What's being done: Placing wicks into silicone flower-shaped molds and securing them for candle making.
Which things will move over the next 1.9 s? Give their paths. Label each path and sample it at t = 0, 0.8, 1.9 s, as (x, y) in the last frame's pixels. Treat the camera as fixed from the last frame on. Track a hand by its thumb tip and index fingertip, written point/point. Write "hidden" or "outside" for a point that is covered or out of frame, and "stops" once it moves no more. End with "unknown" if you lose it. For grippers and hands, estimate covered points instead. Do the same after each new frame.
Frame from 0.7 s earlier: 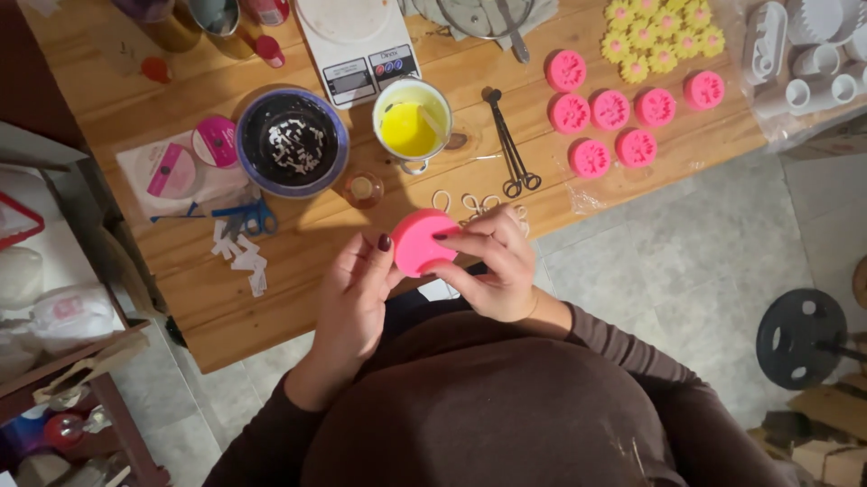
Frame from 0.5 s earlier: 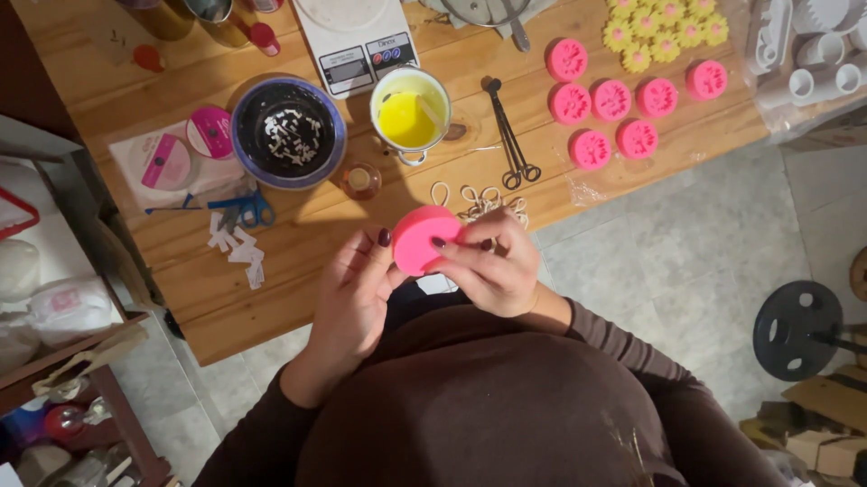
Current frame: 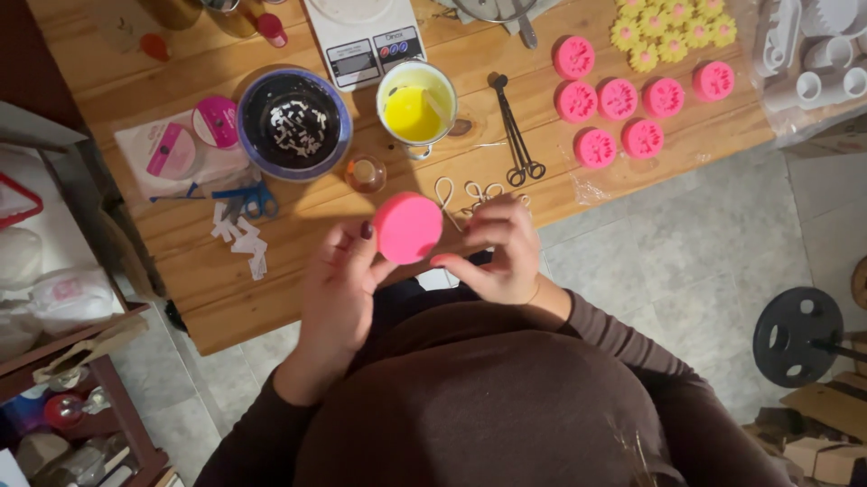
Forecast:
round pink silicone mold: (408, 229) (393, 236) (379, 234)
thin wooden toothpick: (454, 223) hidden (422, 209)
left hand: (364, 230)/(377, 232) (345, 232)/(356, 234) (355, 255)/(349, 229)
right hand: (432, 268)/(468, 237) (407, 319)/(395, 275) (434, 211)/(429, 205)

